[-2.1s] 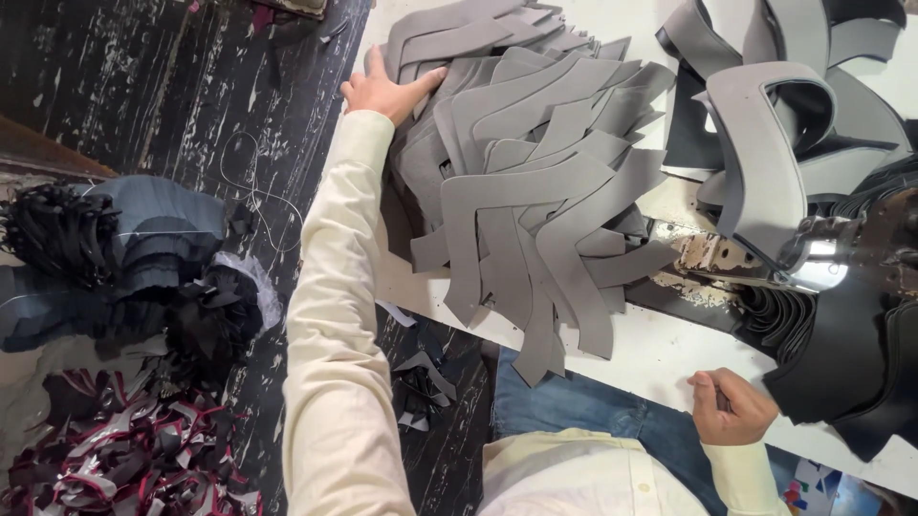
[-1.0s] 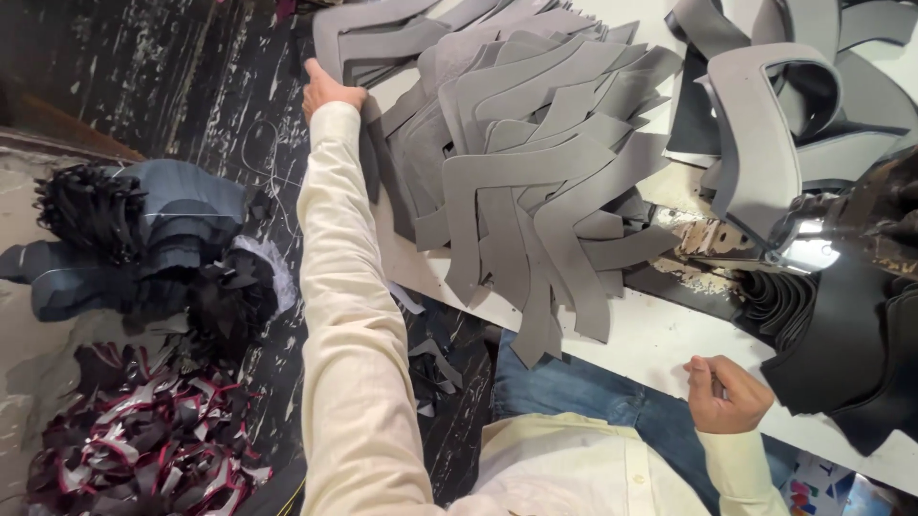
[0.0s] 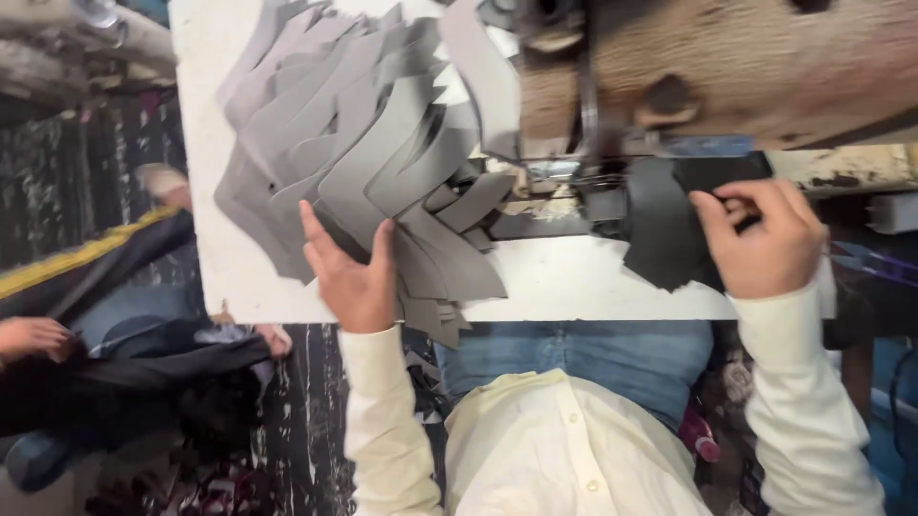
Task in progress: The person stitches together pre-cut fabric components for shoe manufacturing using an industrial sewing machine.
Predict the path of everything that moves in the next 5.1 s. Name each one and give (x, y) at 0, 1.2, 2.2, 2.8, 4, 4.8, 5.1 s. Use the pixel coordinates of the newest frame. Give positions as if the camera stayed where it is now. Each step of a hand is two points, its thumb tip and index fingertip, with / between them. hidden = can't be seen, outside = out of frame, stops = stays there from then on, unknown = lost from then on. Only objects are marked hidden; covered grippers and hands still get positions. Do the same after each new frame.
bunch of grey fabric pieces: (366, 193) (349, 186) stops
grey V-shaped fabric piece: hidden (399, 210) (522, 290) (531, 283) (534, 238) (532, 210) (536, 194)
black V-shaped fabric piece: (667, 215) (670, 232) (502, 317) (509, 320) (513, 191) (516, 241) (517, 232)
left hand: (391, 225)/(293, 206) (368, 200)/(356, 196) (494, 229)/(525, 217) (522, 209)/(547, 186) (563, 190)/(540, 148) (548, 225)/(529, 173) (547, 221)/(532, 186)
right hand: (697, 196)/(720, 205) (698, 189)/(726, 185) (555, 339)/(545, 333) (551, 336)/(542, 328) (538, 284)/(533, 279) (568, 232)/(561, 223) (584, 207)/(588, 193)

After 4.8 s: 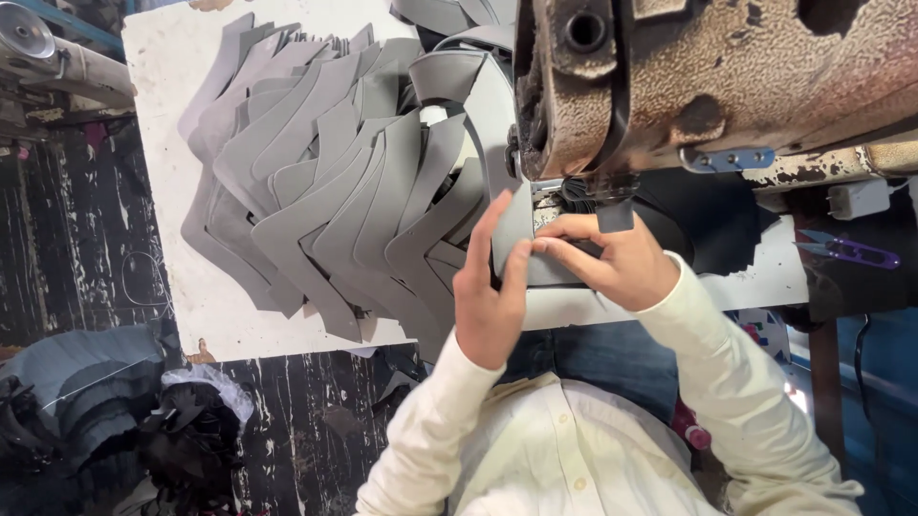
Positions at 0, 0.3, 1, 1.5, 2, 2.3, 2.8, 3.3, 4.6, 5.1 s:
grey V-shaped fabric piece: (509, 229) (511, 212) (518, 196) (508, 184) (489, 117) (461, 72) (452, 85) stops
grey V-shaped fabric piece: hidden hidden hidden hidden hidden hidden (393, 218) (354, 267) (515, 272) (508, 272)
black V-shaped fabric piece: hidden hidden hidden hidden hidden hidden (677, 218) (619, 235) (531, 294) (480, 224)
left hand: (526, 247)/(499, 195) (524, 241)/(505, 206) (501, 176)/(497, 143) (506, 203)/(500, 161) (502, 196)/(499, 159) (504, 158)/(503, 135) (454, 238)/(422, 208) (356, 291)/(359, 276) (504, 234)/(508, 195) (505, 205)/(506, 182)
right hand: (549, 249)/(541, 239) (562, 223)/(566, 207) (543, 239)/(536, 230) (539, 228)/(531, 223) (535, 208)/(532, 206) (550, 200)/(543, 196) (723, 177)/(729, 174) (639, 251)/(637, 237) (516, 335)/(509, 328) (512, 326)/(507, 319)

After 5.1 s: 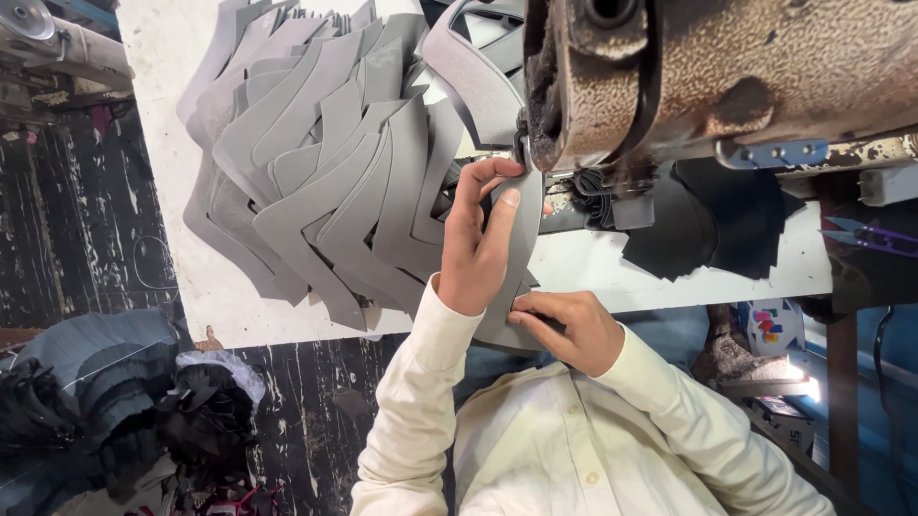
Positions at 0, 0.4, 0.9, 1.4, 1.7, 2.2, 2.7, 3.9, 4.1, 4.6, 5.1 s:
grey V-shaped fabric piece: (516, 265) (510, 264) (514, 254) (520, 213) (527, 198) (538, 201) (531, 201) (469, 77) (467, 64) (465, 89) (465, 89)
black V-shaped fabric piece: (488, 215) (483, 198) (485, 203) (502, 258) (502, 230) hidden hidden hidden hidden hidden hidden
grey V-shaped fabric piece: hidden hidden hidden hidden hidden hidden hidden hidden (417, 237) (416, 240) (419, 264)
black V-shaped fabric piece: hidden hidden hidden hidden hidden hidden hidden hidden hidden (680, 219) (576, 220)
left hand: (514, 196)/(516, 172) (529, 191)/(507, 147) (527, 191)/(513, 154) (533, 244)/(514, 204) (533, 215)/(512, 173) (509, 160)/(502, 117) (517, 180)/(513, 142) (510, 144)/(511, 119) (507, 138)/(509, 108) (410, 249)/(388, 245) (384, 292)/(386, 277)
right hand: (519, 320)/(515, 313) (529, 295)/(524, 287) (543, 275)/(536, 267) (564, 226)/(564, 211) (590, 201)/(590, 181) (571, 221)/(572, 203) (545, 237)/(540, 236) (604, 195)/(595, 187) (707, 173)/(726, 164) (751, 166)/(756, 161) (588, 254)/(585, 244)

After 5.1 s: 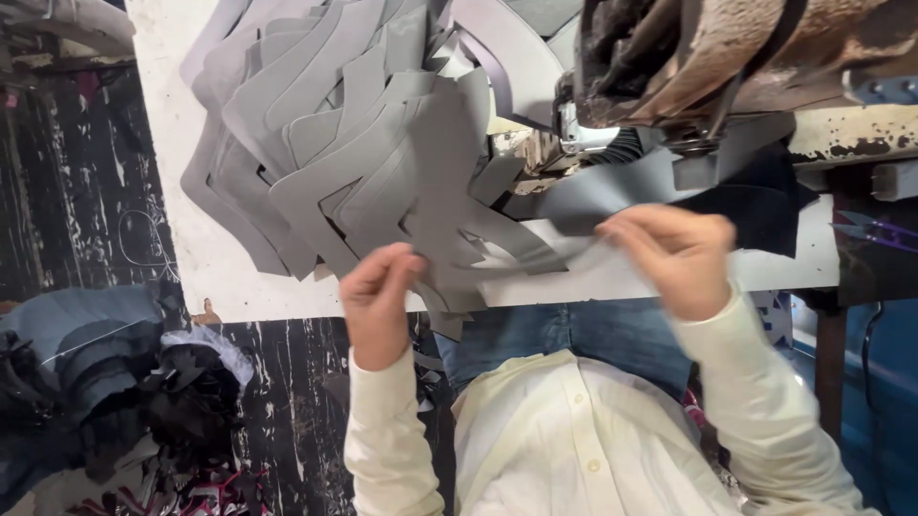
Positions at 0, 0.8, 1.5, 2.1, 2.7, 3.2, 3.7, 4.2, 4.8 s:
grey V-shaped fabric piece: (442, 229) (538, 295) (539, 243) (531, 237) (547, 236) (554, 185) (582, 158) (561, 164) (553, 156)
black V-shaped fabric piece: (602, 193) (514, 338) (505, 196) (502, 167) (511, 165) (525, 232) (572, 198) (564, 215) (555, 234)
left hand: (403, 257)/(405, 242) (530, 220)/(548, 185) (559, 181)/(554, 148) (560, 156)/(544, 129) (567, 155)/(549, 115) (570, 217)/(548, 168) (560, 156)/(549, 107) (561, 154)/(549, 104) (552, 177)/(545, 115)
right hand: (618, 225)/(615, 215) (566, 329)/(553, 323) (530, 298)/(523, 293) (535, 278)/(531, 272) (566, 255)/(560, 250) (595, 195)/(593, 184) (629, 165)/(632, 144) (580, 203)/(571, 200) (577, 179)/(579, 174)

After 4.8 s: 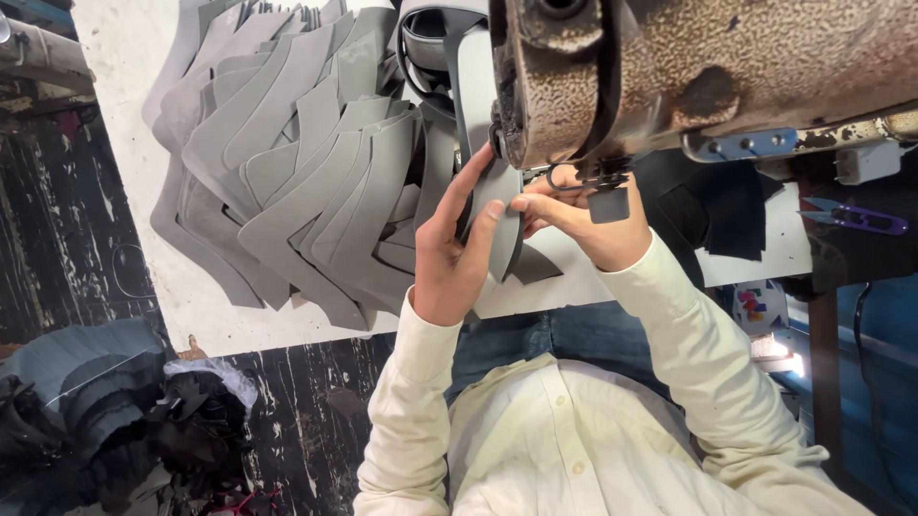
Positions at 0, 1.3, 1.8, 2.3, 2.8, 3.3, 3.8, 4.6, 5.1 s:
grey V-shaped fabric piece: (492, 186) (461, 48) (410, 24) (440, 63) (440, 63) (440, 63) (440, 63) hidden hidden
stack of black fabric pieces: (703, 205) (703, 205) (703, 205) (711, 213) (689, 235) (656, 313) (733, 296) (720, 205) (763, 210)
black V-shaped fabric piece: hidden hidden hidden hidden hidden hidden hidden (590, 188) (541, 258)
left hand: (494, 207)/(479, 148) (471, 29)/(489, 15) (428, 85)/(428, 57) (511, 263)/(518, 250) (511, 295)/(518, 281) (544, 283)/(541, 242) (569, 262)/(548, 216) (603, 208)/(600, 202) (533, 248)/(534, 228)
right hand: (524, 204)/(527, 197) (625, 224)/(669, 175) (710, 186)/(707, 154) (604, 193)/(648, 145) (721, 158)/(714, 137) (635, 250)/(601, 265) (808, 210)/(780, 262) (625, 254)/(721, 182) (739, 250)/(757, 201)

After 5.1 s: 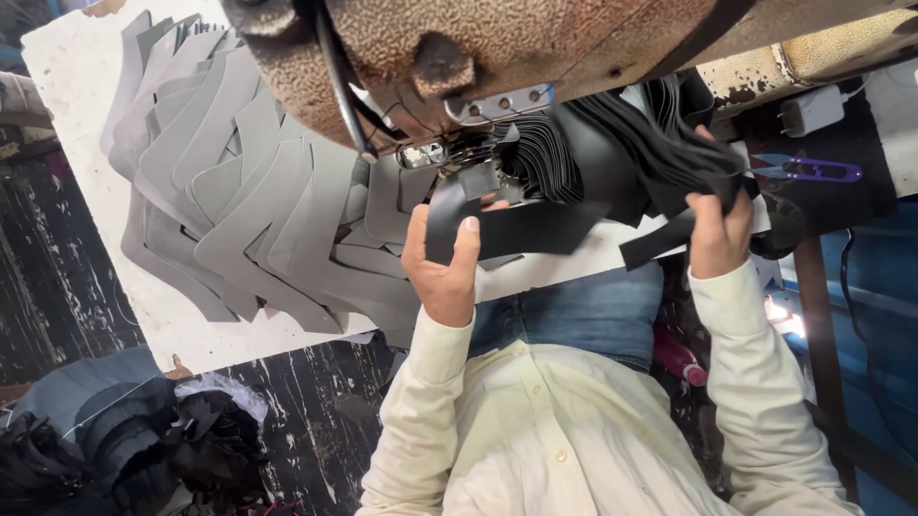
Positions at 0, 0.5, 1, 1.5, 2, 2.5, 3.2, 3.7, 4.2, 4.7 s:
stack of black fabric pieces: (674, 151) (683, 157) (708, 158) (646, 163) (590, 205) (556, 214) (559, 252) (647, 204) (524, 255) (536, 250)
black V-shaped fabric piece: (480, 229) (502, 222) (512, 222) (510, 222) hidden hidden hidden hidden hidden hidden
black V-shaped fabric piece: hidden hidden hidden hidden hidden hidden hidden (478, 247) (499, 247) hidden
left hand: (471, 220)/(471, 201) (490, 227)/(496, 197) (500, 226)/(510, 193) (498, 227)/(508, 193) (537, 251)/(562, 229) (555, 269)/(547, 241) (544, 276)/(541, 230) (460, 277)/(454, 219) (463, 253)/(505, 235) (519, 278)/(516, 222)
right hand: (693, 202)/(702, 149) (691, 221)/(691, 210) (730, 198)/(722, 179) (638, 234)/(679, 136) (554, 292)/(595, 185) (530, 321)/(572, 211) (561, 275)/(551, 272) (679, 210)/(647, 219) (519, 291)/(521, 266) (527, 305)/(523, 301)

